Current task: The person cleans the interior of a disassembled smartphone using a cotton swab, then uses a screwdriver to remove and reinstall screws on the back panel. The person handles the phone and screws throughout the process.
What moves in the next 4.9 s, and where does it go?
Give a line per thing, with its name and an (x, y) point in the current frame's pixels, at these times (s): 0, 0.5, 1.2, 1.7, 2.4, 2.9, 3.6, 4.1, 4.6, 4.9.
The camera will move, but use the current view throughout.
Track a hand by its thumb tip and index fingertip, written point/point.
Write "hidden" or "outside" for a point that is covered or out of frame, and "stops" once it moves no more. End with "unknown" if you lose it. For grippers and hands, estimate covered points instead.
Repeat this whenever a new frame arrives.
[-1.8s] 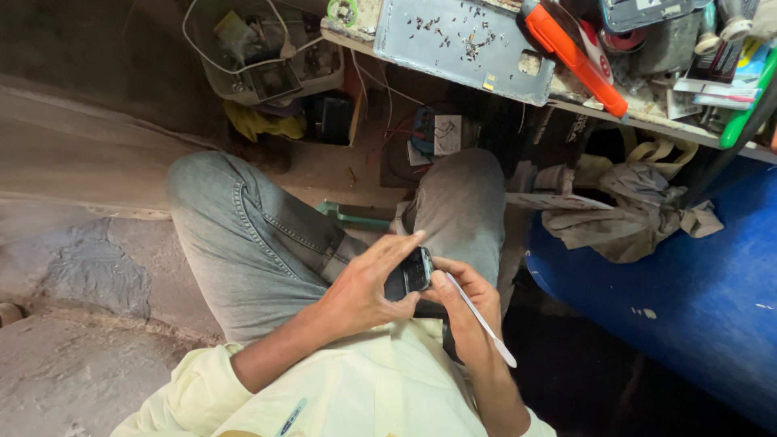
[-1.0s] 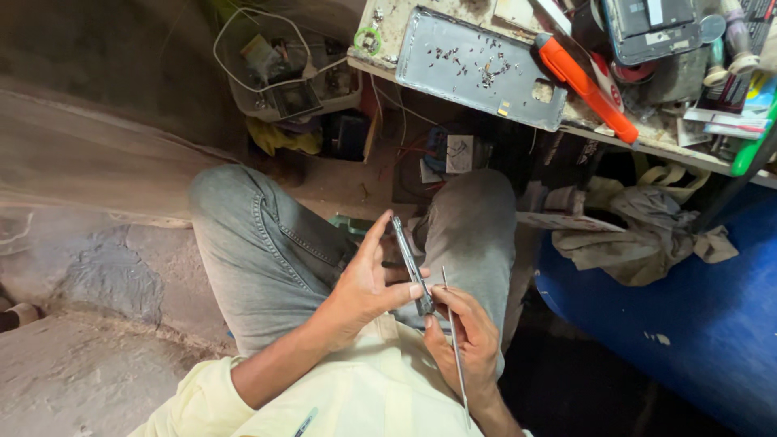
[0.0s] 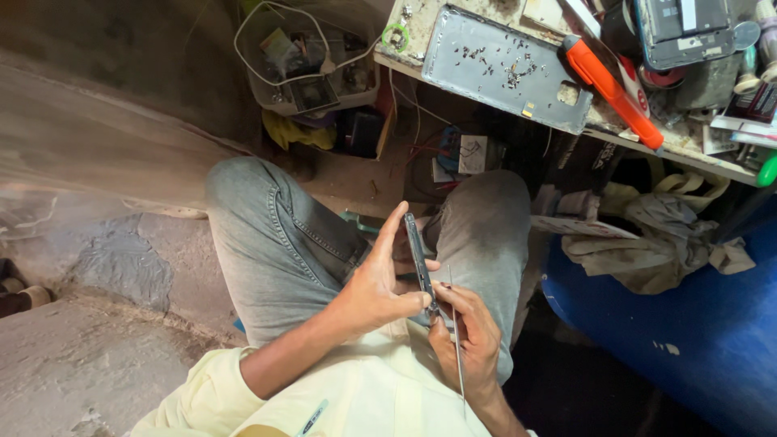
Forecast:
black keypad phone: (420, 263) (417, 261) (405, 256) (395, 258) (388, 265) (390, 266) (399, 301) (388, 312) stops
thin metal tweezers: (456, 344) (454, 347) (459, 339) (620, 88) (610, 86) (610, 86) hidden hidden hidden hidden
purple and white screwdriver: (769, 46) (769, 46) (769, 46) (769, 46) (753, 48) (744, 49) (508, 297) (458, 341) (449, 340) (449, 334)
left hand: (425, 298)/(402, 202) (421, 295)/(404, 201) (411, 294)/(397, 207) (396, 294)/(386, 203) (388, 296)/(382, 202) (390, 296)/(385, 204) (395, 334)/(398, 241) (383, 354)/(388, 255) (383, 352)/(386, 256) (387, 349)/(387, 255)
right hand: (439, 319)/(441, 288) (432, 317)/(438, 287) (441, 312)/(443, 280) (629, 157)/(631, 156) (703, 59)/(735, 32) (724, 81)/(758, 69) (529, 310)/(534, 298) (460, 352)/(458, 331) (457, 354)/(451, 333) (456, 350)/(446, 329)

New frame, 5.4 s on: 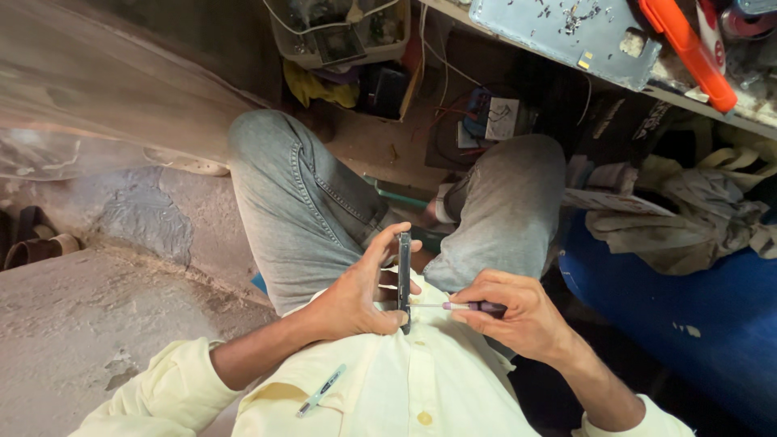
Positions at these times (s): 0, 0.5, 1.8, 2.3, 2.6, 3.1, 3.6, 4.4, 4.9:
black keypad phone: (404, 280) (406, 286) (416, 259) (415, 261) (406, 260) (401, 271) stops
purple and white screwdriver: (466, 306) (461, 318) (457, 298) (449, 301) (442, 297) (445, 311) (439, 308) (425, 305) (425, 303)
left hand: (402, 319)/(408, 225) (401, 326)/(411, 231) (418, 292)/(411, 206) (425, 290)/(418, 211) (405, 288)/(417, 209) (397, 302)/(416, 221) (393, 311)/(410, 230) stops
right hand: (459, 318)/(451, 301) (450, 329)/(447, 318) (418, 313)/(417, 292) (412, 314)/(417, 291) (438, 304)/(429, 287) (431, 316)/(427, 300) (425, 315)/(441, 317) (421, 319)/(433, 307) (418, 316)/(432, 311)

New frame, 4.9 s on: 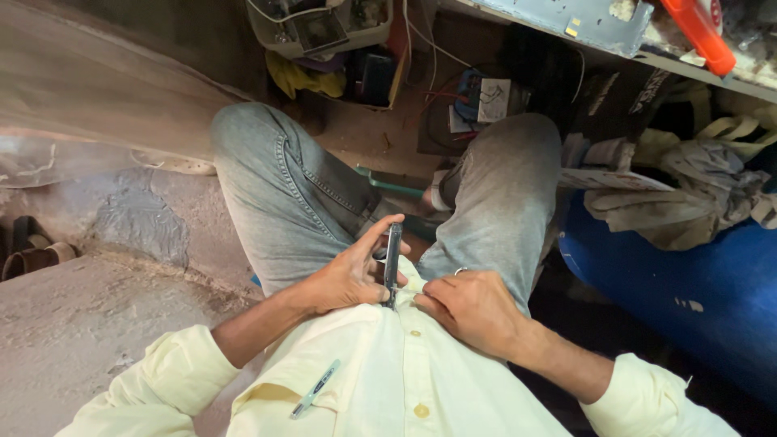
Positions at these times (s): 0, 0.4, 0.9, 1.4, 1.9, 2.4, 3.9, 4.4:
black keypad phone: (392, 263) (391, 257) (401, 232) (404, 230) (398, 241) (390, 263) stops
purple and white screwdriver: (422, 293) (425, 285) (442, 270) (441, 276) (448, 275) (454, 307) (438, 296) (449, 298)
left hand: (386, 300)/(402, 218) (390, 290)/(395, 205) (407, 264)/(379, 177) (415, 268)/(373, 178) (398, 282)/(389, 180) (377, 306)/(399, 207) (389, 298)/(389, 201) (389, 302)/(393, 205)
right hand: (417, 305)/(430, 300) (421, 298)/(432, 285) (421, 286)/(417, 259) (429, 280)/(429, 261) (435, 292)/(428, 272) (445, 317)/(440, 298) (434, 308)/(441, 295) (430, 307)/(446, 297)

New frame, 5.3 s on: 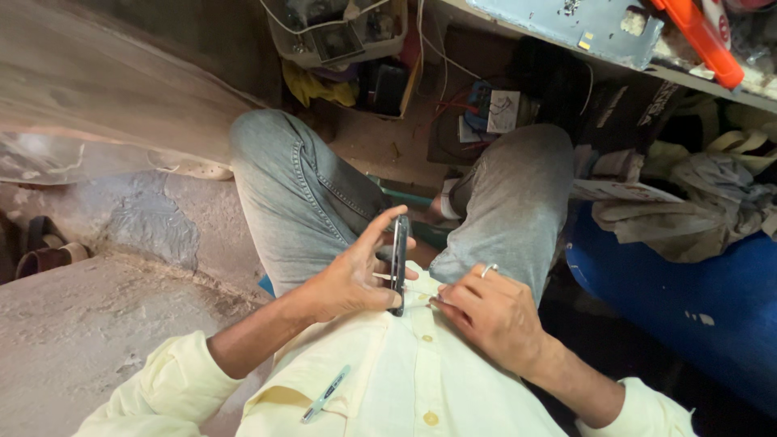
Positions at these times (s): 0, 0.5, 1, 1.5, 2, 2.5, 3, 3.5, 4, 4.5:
black keypad phone: (398, 265) (404, 235) (418, 247) (420, 263) (427, 263) (423, 260) (422, 253) (422, 248) (419, 232) (413, 234)
purple and white screwdriver: (442, 301) (454, 274) (480, 262) (478, 266) (483, 272) (483, 275) (482, 273) (483, 275) (474, 284) (471, 283)
left hand: (396, 303)/(402, 208) (409, 259)/(385, 186) (406, 273)/(368, 196) (422, 287)/(436, 237) (425, 285)/(442, 241) (420, 281)/(437, 241) (421, 278)/(436, 239) (423, 284)/(412, 216) (419, 250)/(413, 190) (421, 273)/(421, 199)
right hand: (437, 310)/(449, 297) (424, 293)/(425, 264) (456, 272)/(448, 268) (462, 275)/(454, 280) (462, 280)/(448, 274) (459, 284)/(444, 270) (460, 283)/(446, 270) (456, 285)/(446, 275) (437, 288)/(442, 267) (435, 287)/(438, 267)

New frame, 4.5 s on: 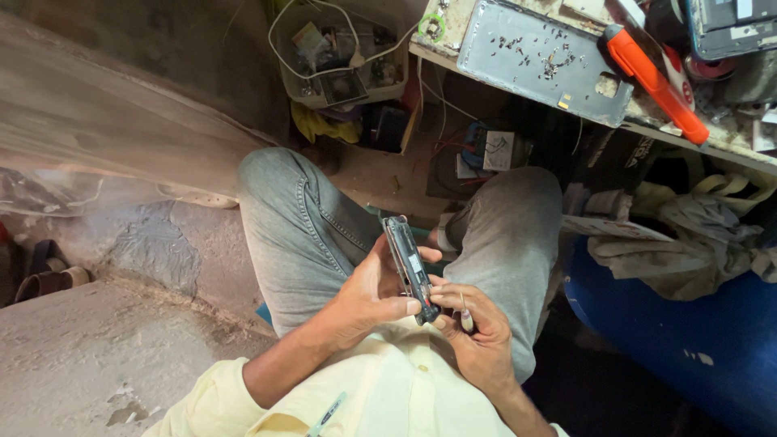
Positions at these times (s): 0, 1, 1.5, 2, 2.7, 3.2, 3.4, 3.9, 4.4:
black keypad phone: (410, 268) (416, 232) hidden hidden outside outside outside outside outside
smartphone with back cover removed: hidden outside outside outside outside outside outside outside (373, 73)
purple and white screwdriver: (466, 318) (568, 186) hidden hidden outside outside outside outside outside
left hand: (416, 307)/(418, 234) (429, 267)/(392, 167) unknown
right hand: (431, 321)/(434, 301) (558, 185)/(559, 153) unknown

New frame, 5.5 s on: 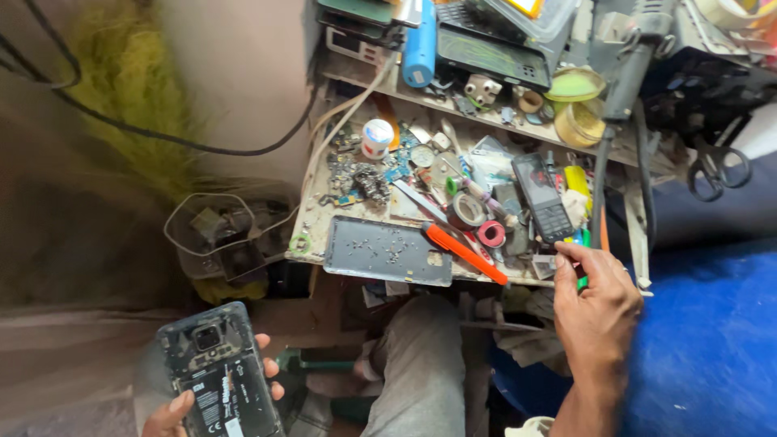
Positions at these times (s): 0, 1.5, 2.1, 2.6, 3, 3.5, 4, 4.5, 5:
smartphone with back cover removed: (222, 382) (245, 390) (260, 387) (259, 387) (255, 389) (275, 390) (285, 384) (280, 386) (278, 388)
gray precision screwdriver: hidden (537, 137) (439, 231) (425, 227) (397, 235) (451, 219) (465, 259) (470, 247) (490, 255)
left hand: (185, 395)/(245, 333) (220, 392)/(271, 345) (240, 380)/(283, 344) (240, 381)/(281, 343) (237, 382)/(278, 345) (257, 376)/(284, 344) (276, 366)/(238, 311) (272, 370)/(238, 315) (269, 371)/(235, 316)
right hand: (562, 257)/(566, 245) (535, 113)/(550, 114) (423, 235)/(425, 223) (414, 235)/(409, 220) (398, 244)/(401, 230) (438, 223)/(448, 221) (445, 260)/(454, 256) (450, 247)/(450, 236) (463, 252)/(462, 244)

